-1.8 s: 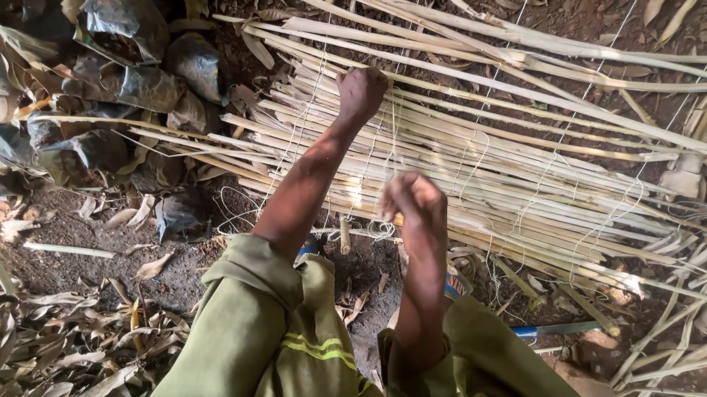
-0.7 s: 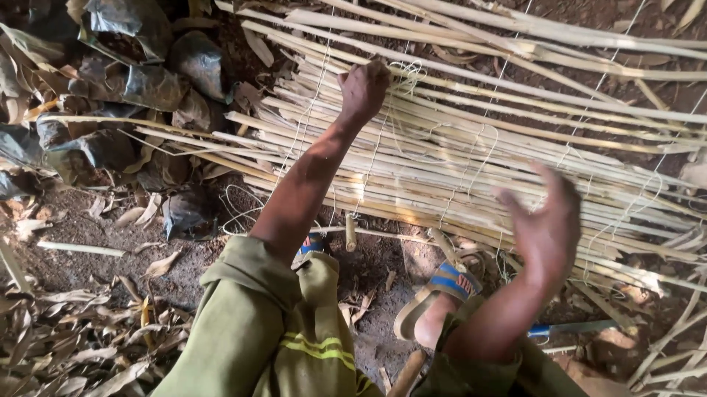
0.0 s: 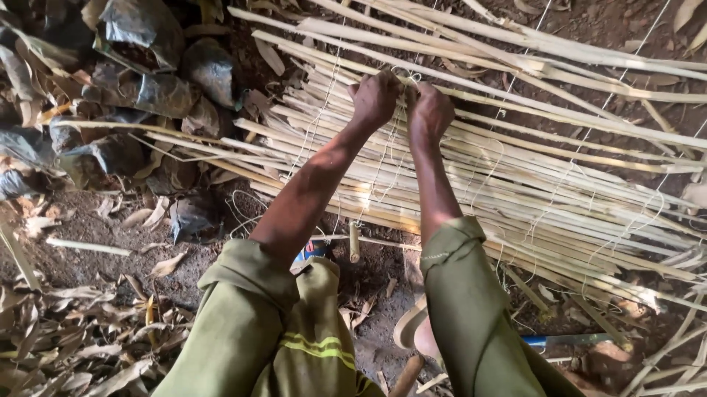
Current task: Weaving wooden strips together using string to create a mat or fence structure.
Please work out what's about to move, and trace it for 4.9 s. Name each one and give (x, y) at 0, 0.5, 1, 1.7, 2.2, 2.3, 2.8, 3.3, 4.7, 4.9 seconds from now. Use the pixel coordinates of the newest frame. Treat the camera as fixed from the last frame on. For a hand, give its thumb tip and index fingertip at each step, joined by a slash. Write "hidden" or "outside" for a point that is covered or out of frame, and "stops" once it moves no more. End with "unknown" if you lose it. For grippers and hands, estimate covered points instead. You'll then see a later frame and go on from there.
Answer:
white string: (402, 77) (404, 87) (402, 93) (414, 100) (398, 87) (399, 84) (399, 88) (430, 128) (390, 200) (394, 195)
left hand: (394, 81)/(397, 96) (397, 79)/(395, 81) (393, 81)/(392, 82) (393, 80)/(395, 91) (394, 74)/(394, 88) (392, 74)/(393, 89) (395, 76)/(393, 90) (395, 81)/(396, 91) (402, 82)/(394, 96) (397, 82)/(401, 85)
right hand: (419, 82)/(415, 91) (410, 83)/(403, 88) (407, 93)/(401, 85) (432, 88)/(442, 86) (406, 83)/(411, 83) (407, 83)/(411, 85) (408, 86)/(409, 89) (447, 151)/(446, 145) (409, 124)/(407, 112) (401, 152)/(397, 138)

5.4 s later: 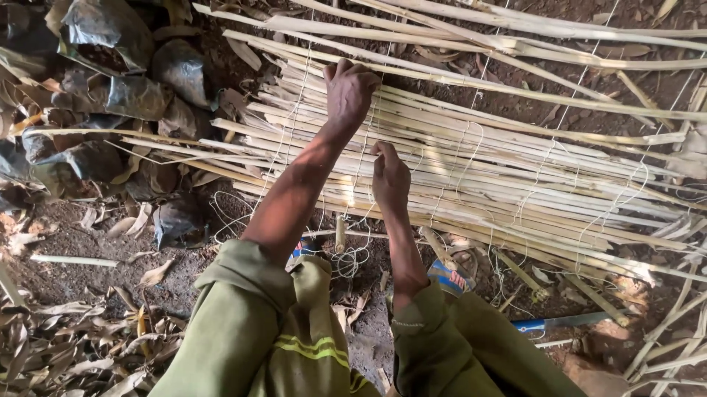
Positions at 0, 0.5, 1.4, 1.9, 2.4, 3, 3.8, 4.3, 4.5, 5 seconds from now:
white string: (370, 198) (368, 203) (395, 133) (415, 113) (406, 105) (382, 117) (379, 123) (396, 82) (405, 97) (449, 114)
left hand: (382, 74)/(379, 86) (381, 71)/(375, 91) (379, 76)/(381, 71) (379, 62)/(376, 83) (372, 60)/(380, 75) (373, 53)/(375, 70) (375, 62)/(373, 68) (376, 60)/(374, 75) (374, 64)/(377, 76) (368, 68)/(375, 76)
right hand: (380, 157)/(373, 148) (378, 164)/(373, 155) (405, 146)/(397, 135) (429, 99)/(426, 86) (425, 76)/(422, 69) (386, 67)/(390, 71) (389, 64)/(394, 70) (414, 86)/(404, 91) (425, 126)/(420, 123) (495, 241)/(490, 129)

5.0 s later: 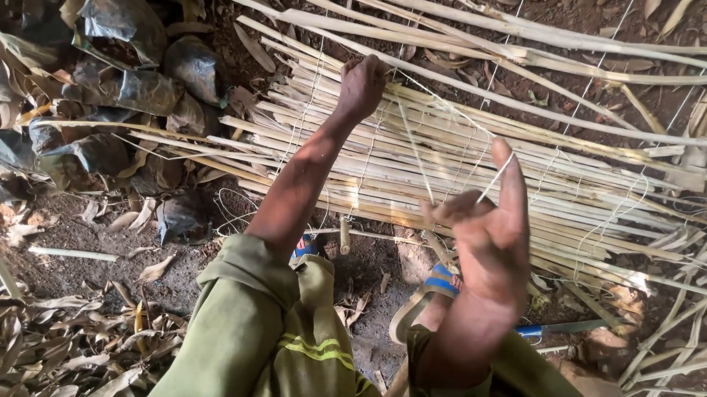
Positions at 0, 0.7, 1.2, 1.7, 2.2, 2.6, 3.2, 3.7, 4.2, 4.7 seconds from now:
white string: (458, 121) (462, 196) (429, 124) (419, 70) (411, 71) (415, 74) (409, 82) (406, 80) (409, 100) (397, 91)
right hand: (504, 244)/(502, 137) outside/(696, 257) (401, 225)/(398, 209) (414, 95)/(413, 84) (402, 89)/(399, 83) (413, 100)/(417, 78) (398, 97)/(401, 93) (398, 90)/(405, 81) (416, 129)/(420, 118) (396, 88)/(403, 89)

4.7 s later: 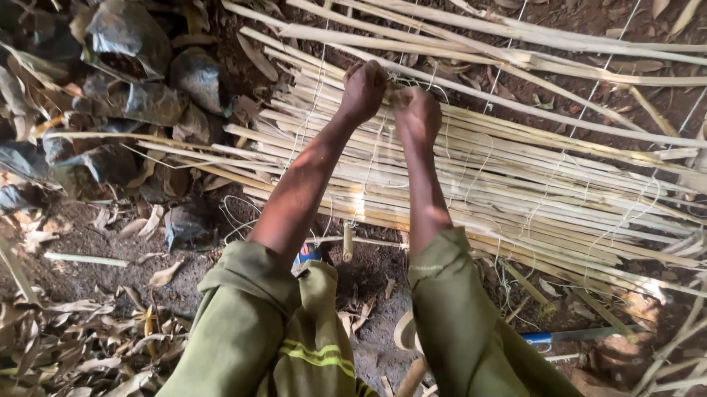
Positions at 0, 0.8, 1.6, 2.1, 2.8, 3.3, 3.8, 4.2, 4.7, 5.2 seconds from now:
white string: (400, 90) (404, 108) (415, 159) (397, 146) (383, 165) (377, 171) (365, 258) stops
white string: (482, 165) (482, 165) (482, 165) (482, 165) (482, 165) (482, 165) (482, 165) (482, 165) (490, 163) (499, 157)
pair of long pale wooden strips: (457, 112) (456, 107) (459, 109) (459, 114) (459, 109) (460, 114) (457, 130) (471, 126) (471, 126) (467, 112)
left hand: (381, 74)/(383, 83) (378, 72)/(379, 80) (378, 70)/(380, 79) (383, 83)/(385, 87) (390, 83)/(377, 97) (384, 80)/(380, 98) (386, 110)/(401, 100) (395, 116)/(409, 103) (418, 133)/(412, 138) (454, 104)/(444, 113)
right hand: (398, 87)/(405, 88) (412, 129)/(414, 129) (412, 127)/(418, 124) (405, 149)/(395, 146) (384, 186)/(376, 174) (378, 194)/(373, 182) (387, 197)/(386, 200) (540, 226)/(533, 225) (473, 157)/(481, 157) (478, 154)/(475, 152)

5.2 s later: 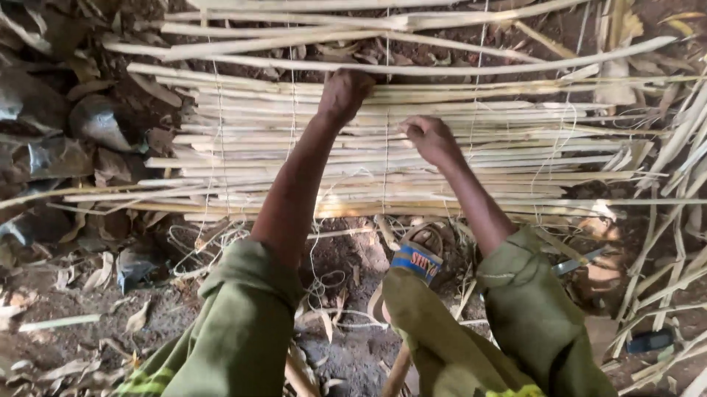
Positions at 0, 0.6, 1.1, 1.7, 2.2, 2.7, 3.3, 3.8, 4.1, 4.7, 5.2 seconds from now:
white string: (402, 128) (398, 112) (394, 99) (390, 97) (397, 96) (397, 89) (398, 93) (396, 88) stops
left hand: (375, 89)/(368, 99) (378, 86)/(377, 87) (395, 109)/(391, 106) (393, 107)/(391, 106) (391, 105)/(393, 104) (389, 102)/(391, 108) (391, 102)/(392, 106) (392, 101)/(392, 107) (389, 102)/(391, 108) (395, 101)/(393, 106) (388, 101)/(390, 108)
right hand: (406, 129)/(405, 128) (410, 122)/(412, 123) (414, 97)/(407, 93) (403, 95)/(397, 100) (413, 102)/(410, 99) (397, 98)/(399, 103) (398, 95)/(400, 100) (398, 100)/(395, 107) (409, 96)/(404, 98) (399, 98)/(397, 104) (407, 93)/(404, 92)

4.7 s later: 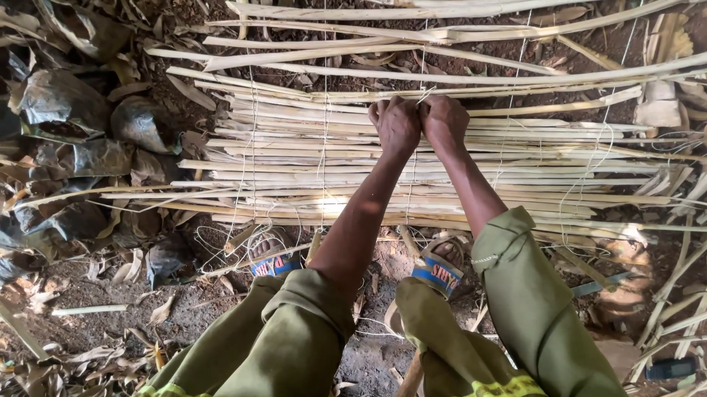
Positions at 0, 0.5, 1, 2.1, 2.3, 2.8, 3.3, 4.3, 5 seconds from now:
white string: (425, 95) (422, 95) (421, 96) (417, 91) (420, 91) (419, 90) (418, 91) (422, 108) (434, 161)
right hand: (423, 105)/(420, 111) (432, 100)/(429, 99) (426, 105)/(421, 111) (418, 106)/(416, 103) (418, 106)/(419, 102) (424, 111)/(430, 90) (423, 115)/(428, 92) (431, 111)/(430, 110) (448, 213)/(437, 198)

